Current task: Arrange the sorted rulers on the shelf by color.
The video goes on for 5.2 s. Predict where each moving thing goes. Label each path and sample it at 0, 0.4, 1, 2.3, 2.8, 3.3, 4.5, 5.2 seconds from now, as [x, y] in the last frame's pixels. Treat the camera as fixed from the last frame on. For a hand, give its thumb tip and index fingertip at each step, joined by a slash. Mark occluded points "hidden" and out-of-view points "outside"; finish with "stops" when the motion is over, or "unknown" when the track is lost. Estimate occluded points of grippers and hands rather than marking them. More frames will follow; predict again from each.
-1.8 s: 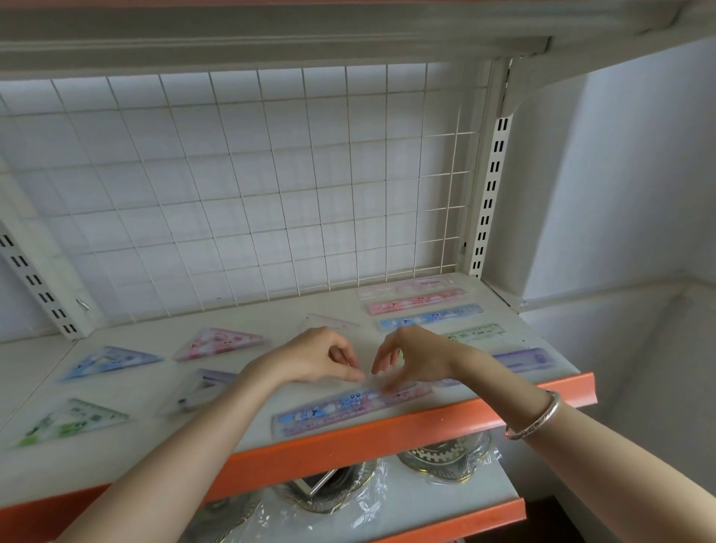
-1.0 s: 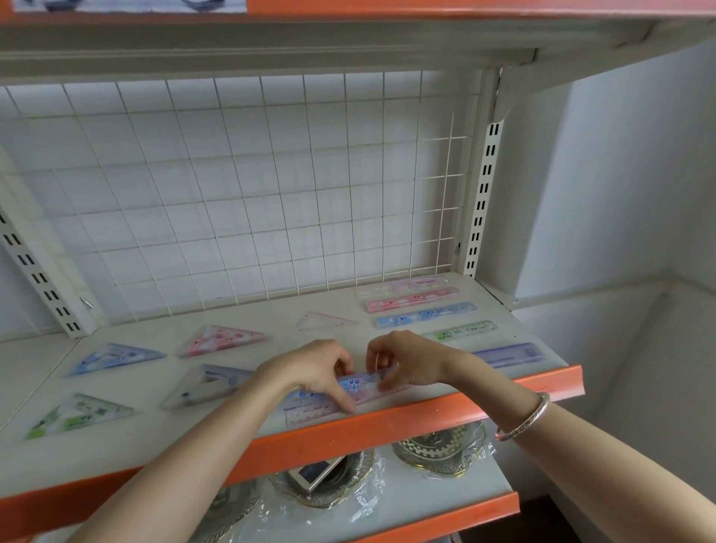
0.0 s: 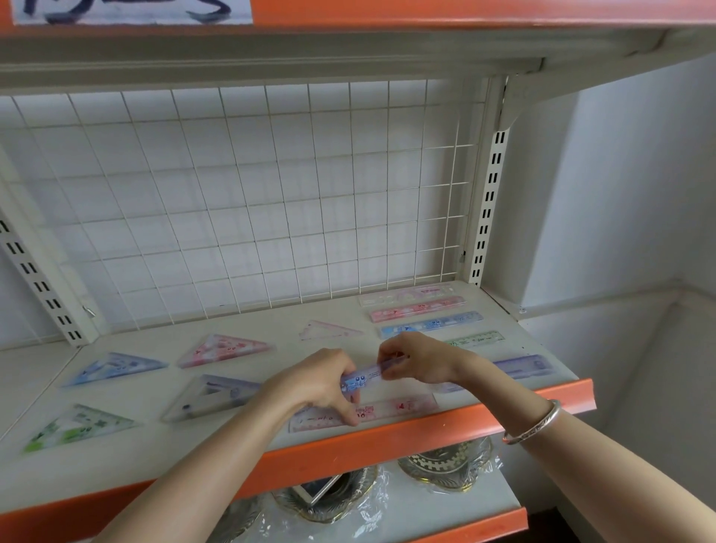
blue patterned ruler: [356, 381] [357, 397] [357, 397] [342, 316] [338, 282] [332, 269] [350, 274] [387, 284]
pink patterned ruler: [365, 412] [375, 408] [362, 409] [369, 306] [382, 287] [378, 286] [398, 310] [409, 308]
left hand: [360, 424]/[355, 402] [360, 416]/[352, 389] [360, 416]/[350, 386] [360, 326]/[355, 318] [353, 283]/[352, 283] [352, 275]/[345, 271] [343, 273]/[353, 282] [370, 289]/[368, 288]
right hand: [381, 373]/[379, 373] [384, 402]/[377, 386] [383, 399]/[377, 379] [374, 311]/[376, 309] [389, 294]/[380, 285] [381, 309]/[385, 286] [416, 314]/[406, 299] [417, 272]/[420, 264]

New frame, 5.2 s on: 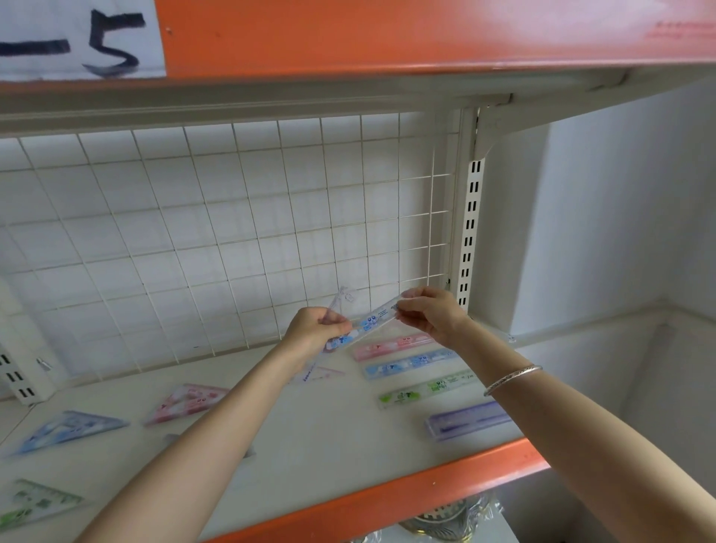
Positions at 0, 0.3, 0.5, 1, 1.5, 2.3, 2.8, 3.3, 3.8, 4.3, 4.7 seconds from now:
blue patterned ruler: [367, 324] [385, 333] [389, 339] [400, 347] [399, 364] [403, 365] [403, 365] hidden hidden hidden hidden
translucent purple ruler: [329, 320] [347, 319] [358, 322] [353, 313] [342, 333] [358, 342] [376, 342] [403, 345] [472, 379] [480, 411] [478, 414]
left hand: [350, 328]/[348, 327] [366, 331]/[360, 328] [376, 336]/[370, 332] [349, 318]/[356, 331] [338, 324]/[350, 337] [350, 333]/[365, 348] [368, 339]/[375, 350] [387, 329]/[391, 349] [420, 335]/[413, 333] [441, 349]/[429, 335] [444, 350]/[432, 338]
right hand: [399, 307]/[401, 298] [402, 333]/[399, 314] [398, 345]/[390, 326] [423, 349]/[411, 332] [422, 363]/[412, 351] [381, 342]/[368, 302] [393, 339]/[382, 320] [425, 350]/[411, 332] [502, 386]/[487, 364] [511, 413]/[496, 396] [515, 420]/[494, 399]

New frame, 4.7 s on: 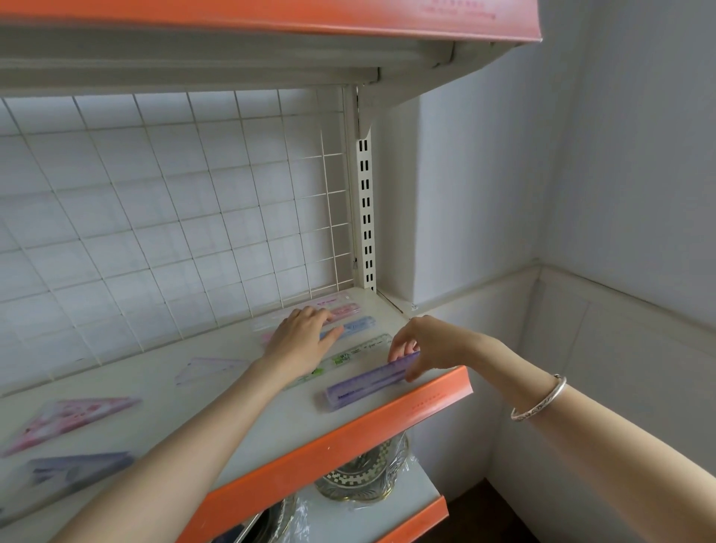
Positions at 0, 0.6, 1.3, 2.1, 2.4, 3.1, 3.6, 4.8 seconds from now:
stack of purple rulers: [374, 383] [374, 381] [369, 380] [337, 383] [338, 383] [339, 384] [337, 378] [352, 389]
left hand: [342, 324]/[333, 315] [371, 392]/[361, 372] [367, 393]/[351, 367] [325, 400]/[325, 371] [318, 404]/[327, 374] [318, 405]/[325, 378] [329, 399]/[321, 374] [319, 419]/[322, 388]
right hand: [405, 378]/[388, 362] [404, 378]/[388, 359] [399, 381]/[381, 361] [372, 383]/[343, 372] [375, 384]/[343, 375] [368, 394]/[343, 371] [360, 383]/[343, 358] [384, 384]/[359, 374]

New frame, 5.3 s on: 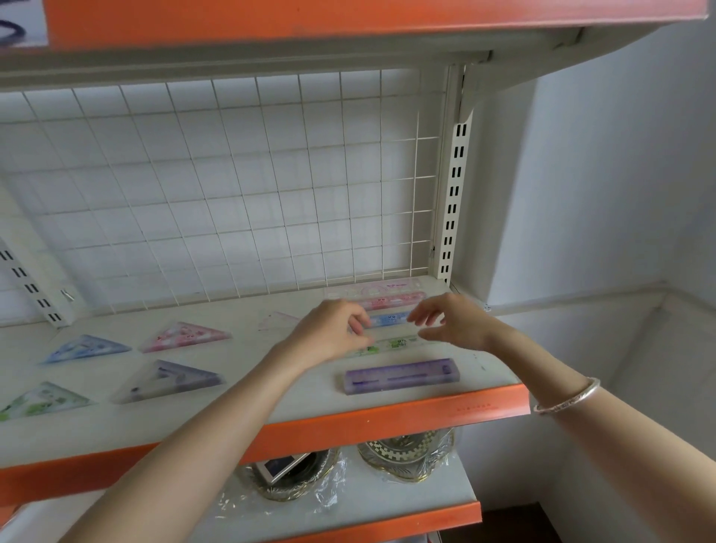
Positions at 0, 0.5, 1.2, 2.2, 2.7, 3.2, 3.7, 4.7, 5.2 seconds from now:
left hand: [373, 340]/[370, 326] [327, 292]/[336, 284] [330, 291]/[329, 313] [348, 316]/[347, 303] [350, 314]/[348, 300] [347, 316]/[346, 302] [340, 309]/[340, 301] [340, 306]/[341, 301] [345, 313]/[345, 303]
right hand: [420, 332]/[409, 322] [412, 278]/[409, 287] [412, 285]/[410, 290] [403, 298]/[393, 294] [406, 296]/[397, 292] [406, 299]/[403, 298] [428, 291]/[421, 292] [418, 288]/[407, 291] [412, 305]/[406, 296]

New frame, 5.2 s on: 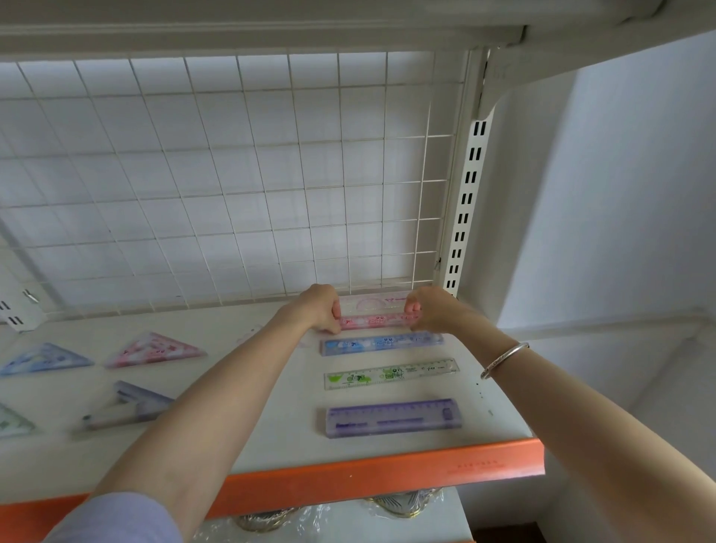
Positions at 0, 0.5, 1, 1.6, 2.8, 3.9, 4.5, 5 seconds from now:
left hand: [336, 332]/[337, 319] [329, 332]/[333, 319] [337, 327]/[337, 311] [346, 344]/[347, 331] [329, 362]/[330, 347] [316, 349]/[318, 337] [320, 359]/[329, 339] [323, 358]/[334, 339]
right hand: [412, 326]/[406, 314] [409, 328]/[404, 312] [409, 329]/[400, 310] [414, 341]/[404, 331] [419, 342]/[414, 338] [425, 333]/[414, 319] [418, 339]/[409, 323] [421, 348]/[413, 334]

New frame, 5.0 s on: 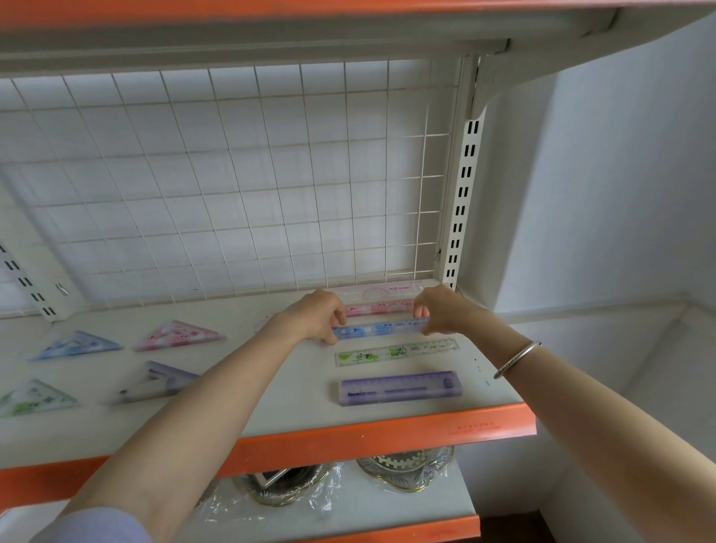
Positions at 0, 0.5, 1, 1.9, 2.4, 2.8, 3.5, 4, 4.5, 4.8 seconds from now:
stack of purple rulers: [399, 389] [399, 389] [399, 389] [399, 389] [399, 389] [399, 389] [399, 389] [395, 388] [390, 386] [377, 384]
green patterned clear ruler: [396, 353] [396, 353] [396, 353] [393, 356] [381, 356] [376, 360] [384, 366] stops
left hand: [333, 340]/[343, 323] [327, 344]/[327, 323] [328, 342]/[328, 328] [348, 368]/[348, 351] [334, 364]/[336, 351] [327, 368]/[326, 354] [341, 355]/[338, 341] [370, 406]/[374, 372] [355, 401]/[363, 375] [344, 399]/[353, 374]
right hand: [424, 330]/[416, 318] [425, 328]/[418, 316] [423, 332]/[417, 316] [428, 353]/[422, 343] [423, 351]/[418, 341] [423, 352]/[419, 346] [417, 346]/[415, 342] [426, 396]/[417, 371] [423, 393]/[412, 368] [409, 392]/[399, 367]

